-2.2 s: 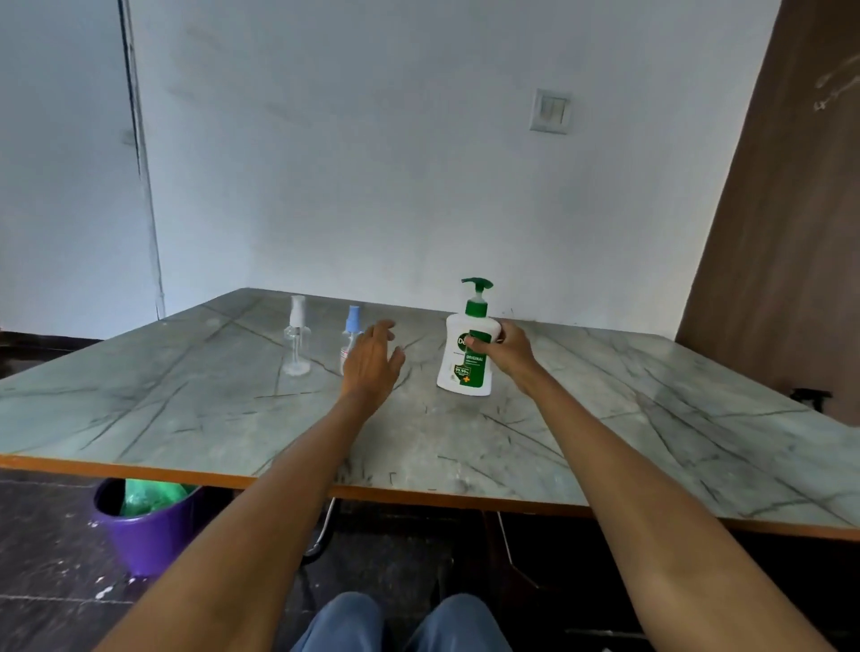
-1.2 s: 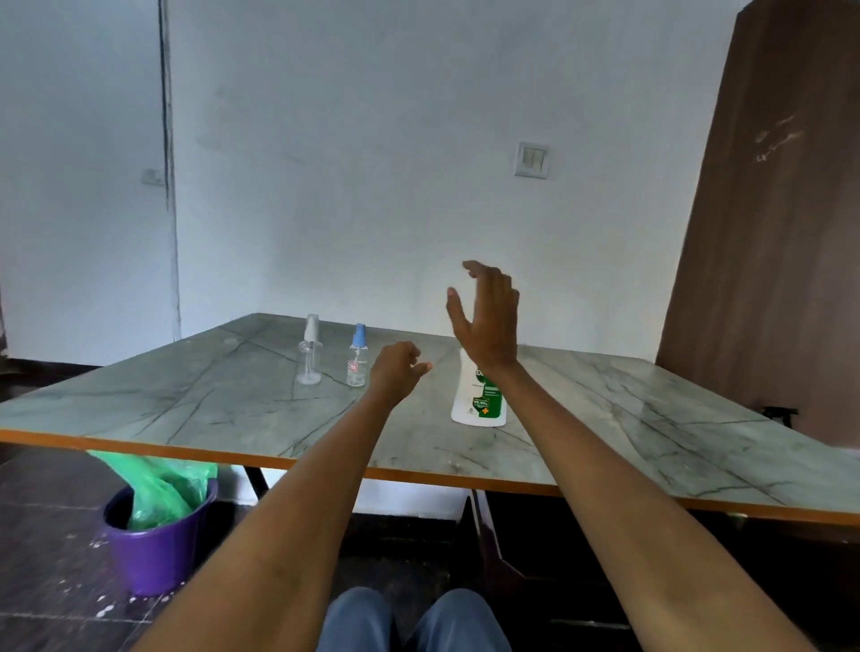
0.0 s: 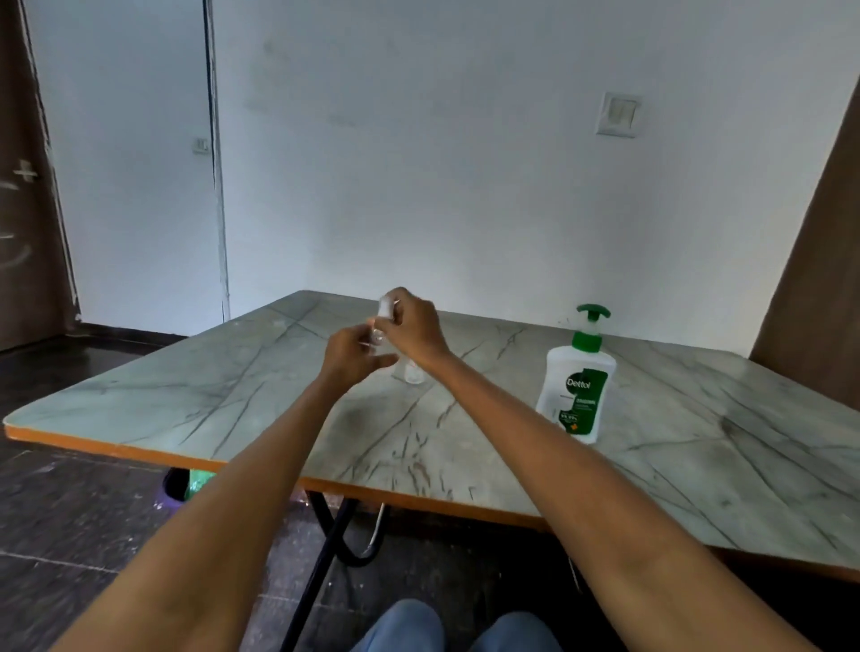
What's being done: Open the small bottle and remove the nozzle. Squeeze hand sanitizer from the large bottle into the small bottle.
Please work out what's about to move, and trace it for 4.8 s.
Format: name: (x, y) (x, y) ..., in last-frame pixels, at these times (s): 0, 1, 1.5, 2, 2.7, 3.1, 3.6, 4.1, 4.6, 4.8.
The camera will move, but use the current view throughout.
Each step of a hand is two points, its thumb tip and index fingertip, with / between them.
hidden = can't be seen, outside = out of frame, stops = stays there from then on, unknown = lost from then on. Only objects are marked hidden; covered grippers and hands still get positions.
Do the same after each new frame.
small clear plastic bottle: (380, 345) (472, 400) stops
white spray nozzle with dip tube: (386, 311) (478, 349) (479, 352) (475, 349) (477, 348) (477, 348) (491, 313) (576, 255) (711, 414) (697, 441)
left hand: (396, 356)/(379, 340) (493, 403)/(471, 400) (494, 402)/(474, 395) (494, 399)/(472, 388) (493, 400)/(474, 391) (494, 399)/(474, 391) (495, 402)/(476, 392) (494, 405)/(479, 401) (494, 404)/(473, 392) (495, 402)/(474, 391)
right hand: (372, 317)/(384, 306) (461, 369)/(483, 360) (465, 366)/(484, 359) (469, 365)/(475, 356) (464, 364)/(478, 351) (478, 365)/(474, 354) (481, 320)/(489, 312) (563, 256)/(574, 247) (709, 423)/(717, 410) (688, 442)/(700, 441)

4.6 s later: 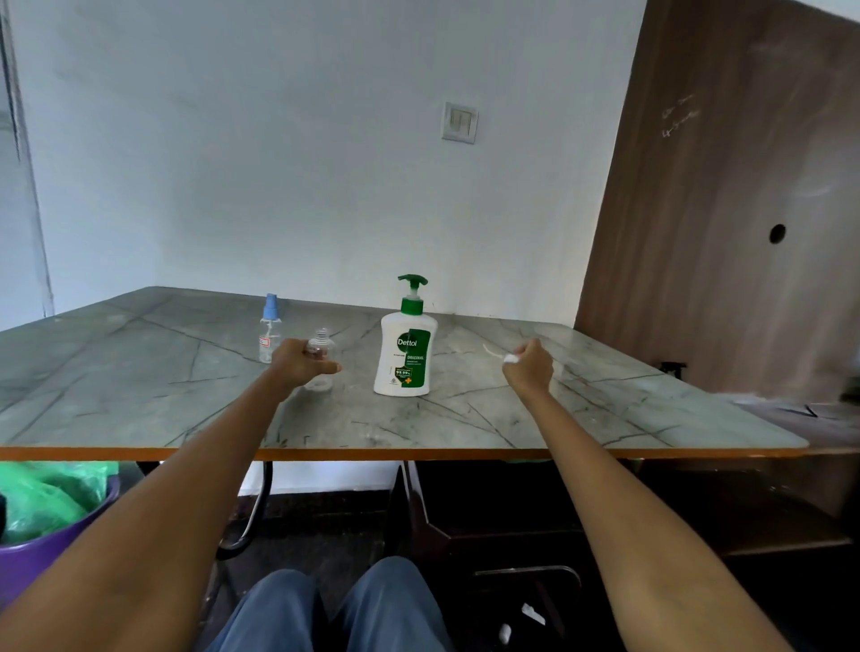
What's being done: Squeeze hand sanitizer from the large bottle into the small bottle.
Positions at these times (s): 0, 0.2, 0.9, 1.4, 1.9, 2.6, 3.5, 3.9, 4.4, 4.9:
small clear plastic bottle: (320, 363) (320, 362) (320, 362) (320, 362) (320, 362) (319, 362) (320, 362) (319, 363) (321, 363) (353, 314)
white spray nozzle with dip tube: (512, 359) (506, 382) (503, 388) (505, 387) (502, 390) (504, 386) stops
left hand: (339, 369)/(322, 361) (339, 366)/(323, 361) (339, 365)/(323, 359) (338, 365)/(323, 359) (339, 364)/(323, 357) (338, 366)/(323, 360) (339, 367)/(323, 361) (338, 366)/(323, 360) (340, 369)/(328, 363) (375, 326)/(353, 322)
right hand: (510, 365)/(516, 355) (499, 383)/(509, 382) (513, 367)/(513, 368) (524, 358)/(521, 363) (495, 385)/(501, 386) (509, 362)/(517, 383) (502, 386)/(511, 386) (518, 358)/(528, 384) (504, 327)/(503, 341) (430, 270)/(421, 269)

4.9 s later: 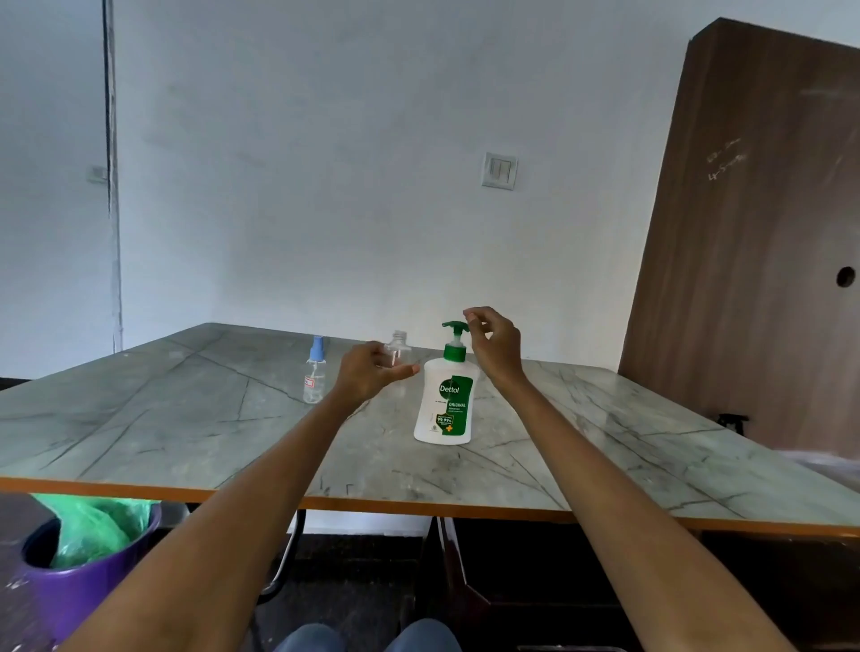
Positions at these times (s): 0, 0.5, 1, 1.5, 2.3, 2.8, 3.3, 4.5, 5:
small clear plastic bottle: (396, 359) (426, 341) stops
left hand: (418, 371)/(396, 366) (447, 355)/(426, 346) (444, 351)/(423, 336) (441, 355)/(419, 333) (439, 356)/(420, 332) (439, 352)/(421, 349) (438, 355)/(416, 357) stops
right hand: (473, 316)/(465, 315) (466, 322)/(455, 319) (460, 321)/(453, 324) (457, 328)/(451, 330) (456, 326)/(455, 332) (457, 319)/(454, 327) (456, 321)/(456, 334) stops

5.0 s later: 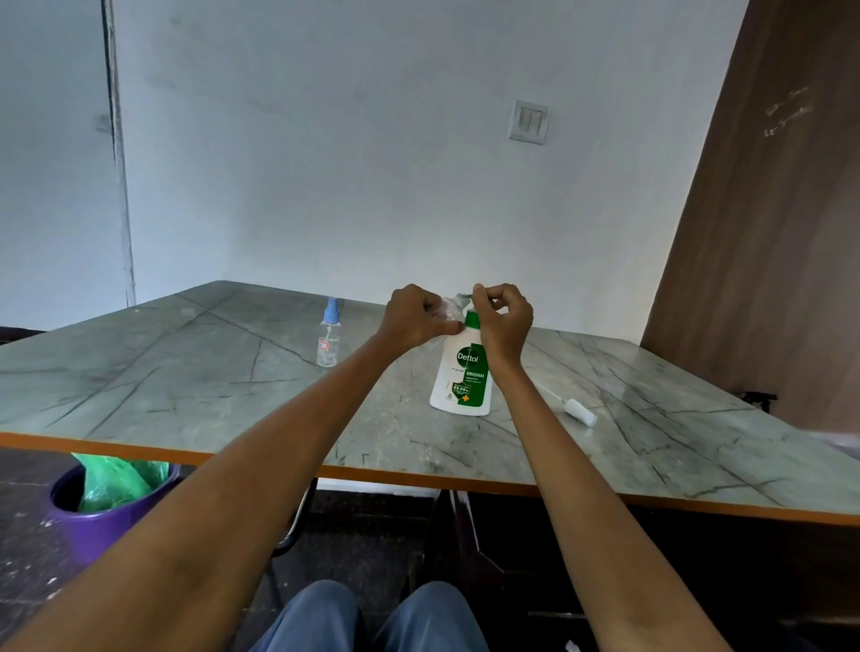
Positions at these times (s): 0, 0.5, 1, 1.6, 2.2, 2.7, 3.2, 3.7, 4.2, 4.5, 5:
small clear plastic bottle: (446, 311) (450, 306) (451, 305) (449, 312) (432, 324) (433, 325) (432, 312) (431, 316) stops
left hand: (463, 325)/(435, 328) (463, 322)/(430, 316) (464, 320)/(438, 320) (462, 326)/(437, 327) (468, 303)/(455, 318) (465, 310)/(447, 316) (464, 308)/(449, 303) stops

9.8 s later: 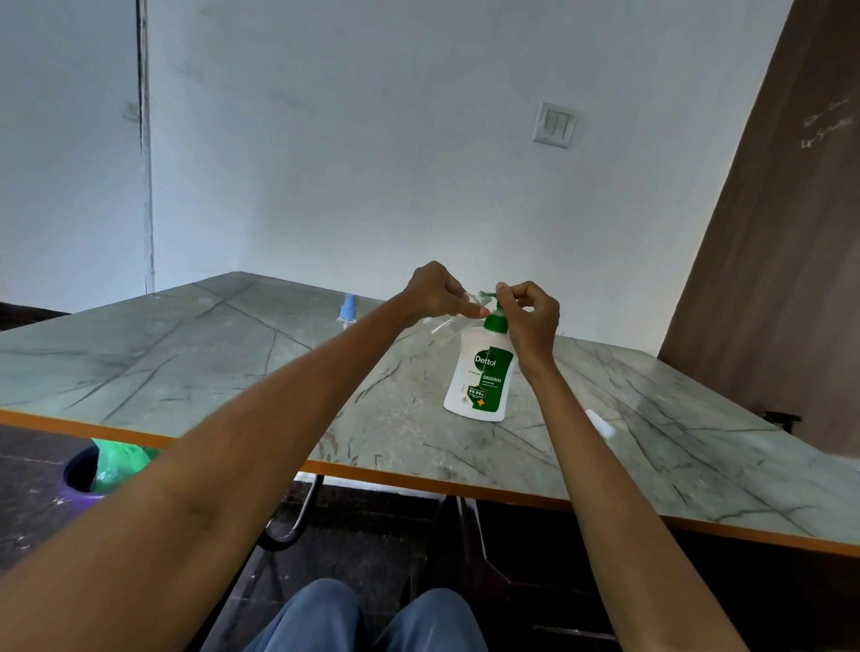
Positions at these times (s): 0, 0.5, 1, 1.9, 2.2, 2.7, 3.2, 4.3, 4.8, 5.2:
right hand: (501, 284)/(499, 303) (500, 288)/(498, 307) (499, 287)/(498, 304) (499, 289)/(498, 308) (500, 282)/(498, 301) (499, 291)/(499, 306) (499, 287)/(497, 304) (502, 283)/(499, 302) (510, 298)/(493, 288) (508, 304)/(492, 291)

